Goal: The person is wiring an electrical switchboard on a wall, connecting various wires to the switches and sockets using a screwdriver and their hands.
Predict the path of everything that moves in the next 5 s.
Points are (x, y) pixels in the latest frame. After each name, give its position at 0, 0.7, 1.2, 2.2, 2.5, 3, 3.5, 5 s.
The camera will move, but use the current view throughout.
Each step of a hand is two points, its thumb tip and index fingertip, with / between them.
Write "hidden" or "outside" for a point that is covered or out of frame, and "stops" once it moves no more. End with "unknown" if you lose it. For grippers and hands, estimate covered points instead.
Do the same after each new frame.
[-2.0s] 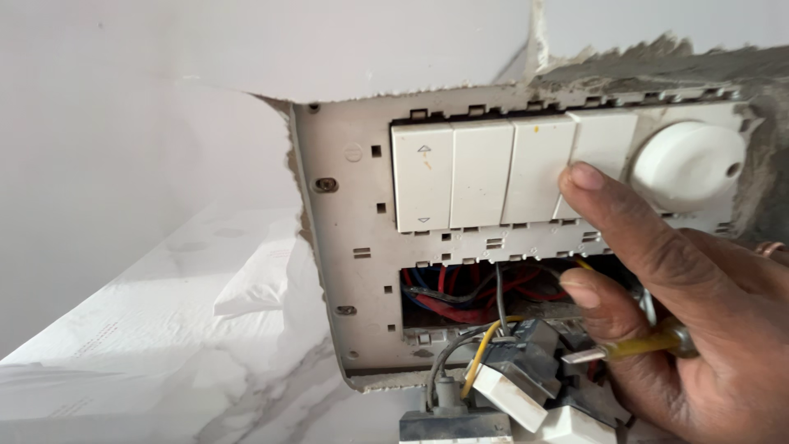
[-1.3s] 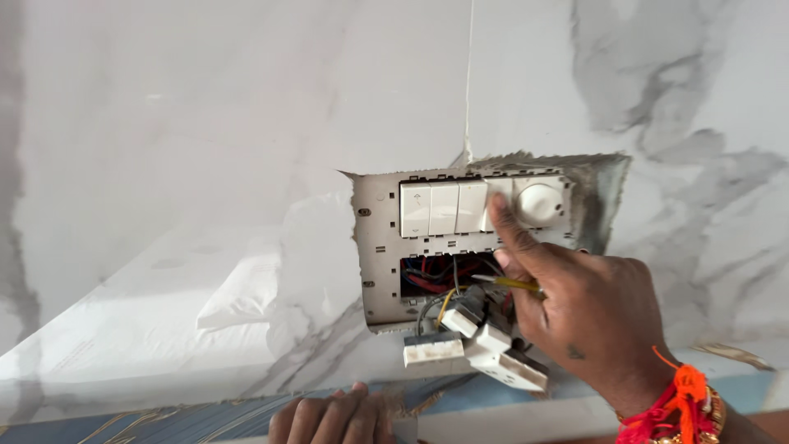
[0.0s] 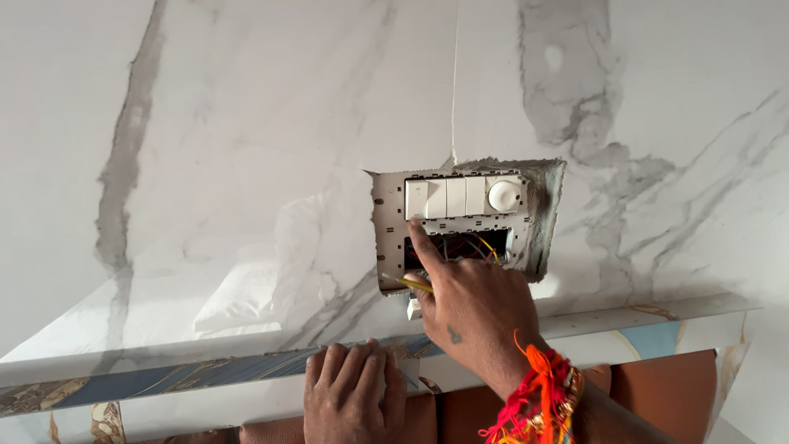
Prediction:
yellow tester screwdriver: (417, 285) (422, 263) (427, 259) (490, 258) (483, 261) (476, 233) (445, 237) (531, 209)
right hand: (426, 296)/(415, 220) (417, 268)/(414, 197) (429, 269)/(422, 195) (485, 275)/(478, 218) (485, 271)/(480, 213) (479, 250)/(485, 177) (449, 258)/(443, 177) (513, 215)/(526, 172)

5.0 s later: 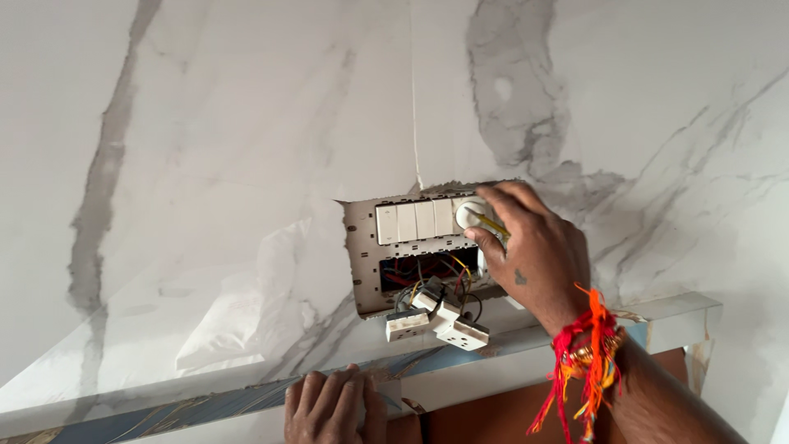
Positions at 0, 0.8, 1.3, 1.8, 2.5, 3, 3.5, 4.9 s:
left hand: (365, 383)/(361, 377) (367, 379)/(363, 379) (372, 370)/(370, 378) (395, 250)/(393, 226) (406, 240)/(396, 208) (402, 238)/(393, 205) (402, 243)/(396, 202) (384, 262)/(389, 204)
right hand: (475, 231)/(483, 192) (462, 209)/(486, 213) (465, 205)/(487, 220) (464, 205)/(484, 216) (456, 217)/(474, 219) (452, 222)/(476, 211) (448, 228)/(478, 211) (448, 229)/(477, 210)

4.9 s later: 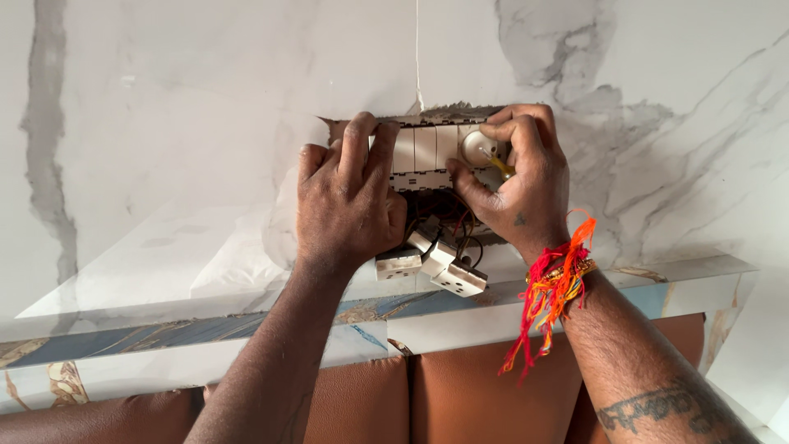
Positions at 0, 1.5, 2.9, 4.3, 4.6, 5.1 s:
yellow tester screwdriver: (501, 164) (491, 164) hidden (515, 283) (524, 300) (555, 279)
white socket module: (398, 264) (398, 264) (398, 264) (398, 264) (400, 248) (396, 237)
white socket module with dark back: (461, 279) (461, 279) (461, 279) (481, 259) (488, 260) (485, 244)
white switch module with gray back: (422, 238) (422, 238) (422, 238) (422, 238) (427, 225) (425, 218)
white switch module with black back: (439, 257) (439, 257) (439, 257) (439, 257) (453, 248) (455, 237)
left hand: (375, 194)/(382, 122) (404, 167)/(386, 123) (366, 189)/(384, 125) (433, 311)/(415, 310) (474, 265)/(479, 279) (470, 252)/(482, 257)
right hand: (454, 160)/(491, 137) (432, 164)/(489, 134) (464, 259)/(498, 228) (492, 261)/(507, 266) (494, 277)/(506, 282) (516, 264)/(521, 264)

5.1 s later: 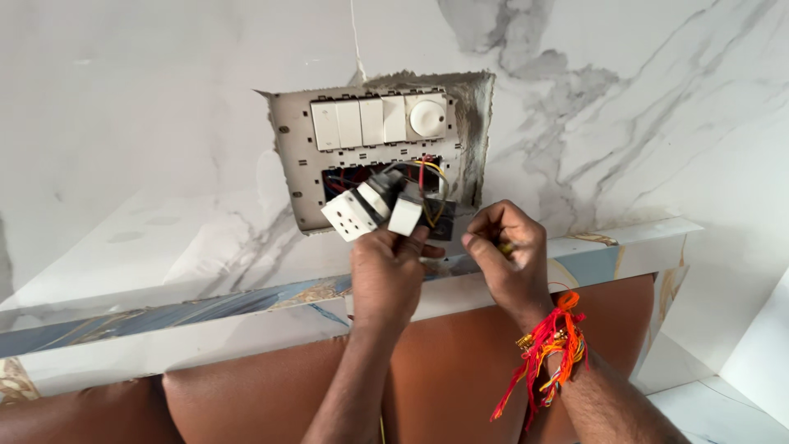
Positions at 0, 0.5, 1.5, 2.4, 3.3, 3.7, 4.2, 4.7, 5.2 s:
yellow tester screwdriver: (504, 249) (527, 237) (484, 202) (472, 203) (479, 205) (492, 204) (485, 168) (472, 170) (473, 179)
white socket module: (349, 217) (354, 215) (349, 232) stops
white switch module with gray back: (376, 196) (378, 194) (370, 206) (365, 210) stops
left hand: (422, 228)/(435, 232) (435, 228)/(432, 244) (425, 235)/(422, 251) (450, 233)/(415, 236) (452, 232)/(416, 239) (451, 229)/(417, 239) (451, 231)/(413, 232) stops
right hand: (468, 237)/(472, 236) (510, 258)/(513, 237) (464, 222)/(475, 203) (467, 218)/(497, 211) (461, 228)/(478, 205) (470, 221)/(483, 195) (459, 191)/(486, 148) (444, 188)/(469, 154) (447, 191)/(473, 165)

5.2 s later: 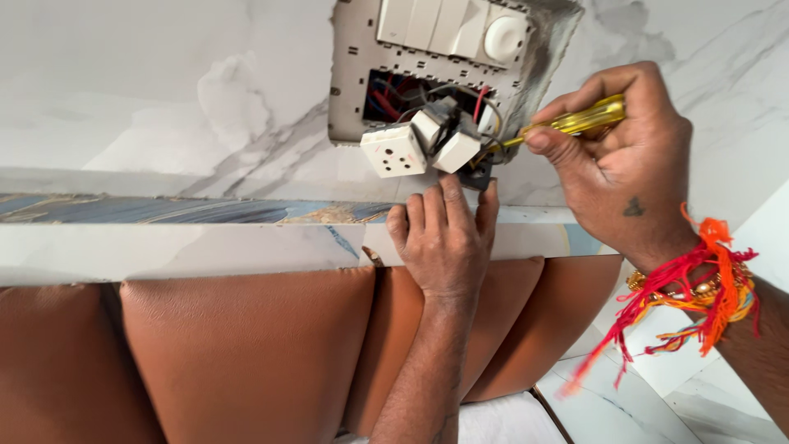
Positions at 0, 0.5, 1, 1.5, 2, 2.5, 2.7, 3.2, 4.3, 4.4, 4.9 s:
yellow tester screwdriver: (570, 122) (569, 134) (581, 119) (510, 140) (515, 145) (532, 144) (531, 159) (589, 185) (549, 187) (551, 185) (545, 196)
white socket module: (393, 150) (393, 150) (393, 150) (393, 150) (393, 150) (393, 150) (393, 150) (389, 144) (402, 143) (395, 139) (366, 134)
white socket module with dark back: (476, 171) (474, 174) (481, 169) (476, 171) (473, 173) (479, 165) (488, 190) (488, 190) (496, 173) (485, 183) (465, 191)
white switch module with gray back: (428, 127) (428, 127) (428, 127) (428, 127) (428, 127) (428, 127) (428, 127) hidden (444, 119) (439, 121) (414, 125)
white switch module with black back: (457, 149) (459, 149) (459, 145) (451, 150) (450, 152) (454, 145) (450, 153) hidden (462, 138) (457, 138) (434, 150)
left hand: (485, 183)/(445, 175) (484, 182)/(442, 175) (488, 183)/(448, 174) (482, 182)/(443, 175) (479, 180)/(443, 177) (486, 177)/(446, 168) (483, 198)/(441, 186) (504, 151)/(465, 141) (469, 148)/(474, 196) (465, 152)/(468, 187) (447, 167)/(431, 157)
right hand: (530, 130)/(575, 104) (534, 133)/(584, 118) (553, 116)/(594, 99) (522, 162)/(523, 127) (501, 154)/(534, 151) (515, 151)/(542, 158) (516, 171)/(537, 168) (555, 178)/(569, 166) (539, 181)/(548, 176) (540, 181)/(550, 176) (533, 181)/(551, 173)

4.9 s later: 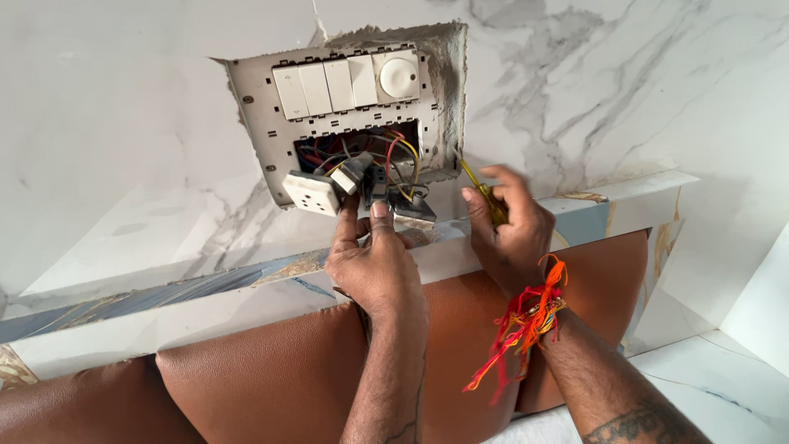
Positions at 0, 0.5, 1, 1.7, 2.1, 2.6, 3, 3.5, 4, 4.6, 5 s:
yellow tester screwdriver: (488, 197) (479, 169) (412, 116) (363, 118) (381, 115) (375, 121) (395, 116) (418, 86) (393, 88) (371, 91) (400, 73)
white socket module: (312, 194) (314, 198) (314, 196) (312, 195) (316, 193) (282, 192) (297, 201) (300, 216) (295, 216) (298, 218) (304, 190)
white switch module with gray back: (349, 174) (352, 178) (350, 177) (347, 176) (351, 174) (333, 185) (348, 172) (349, 178) (344, 177) (335, 189) (343, 174)
left hand: (383, 200)/(375, 194) (379, 208)/(356, 190) (374, 208)/(354, 189) (370, 211)/(358, 198) (375, 210)/(361, 201) (344, 195)/(326, 181) (359, 190)/(349, 206) (357, 200)/(347, 211) (353, 203)/(339, 209) (324, 215)/(313, 219) (315, 183)/(327, 203)
right hand: (471, 188)/(489, 175) (465, 172)/(482, 142) (381, 125)/(405, 75) (350, 138)/(348, 95) (364, 125)/(369, 84) (365, 134)/(362, 94) (378, 133)/(384, 91) (384, 97)/(407, 56) (362, 89)/(386, 48) (349, 95)/(367, 46) (369, 74)/(395, 40)

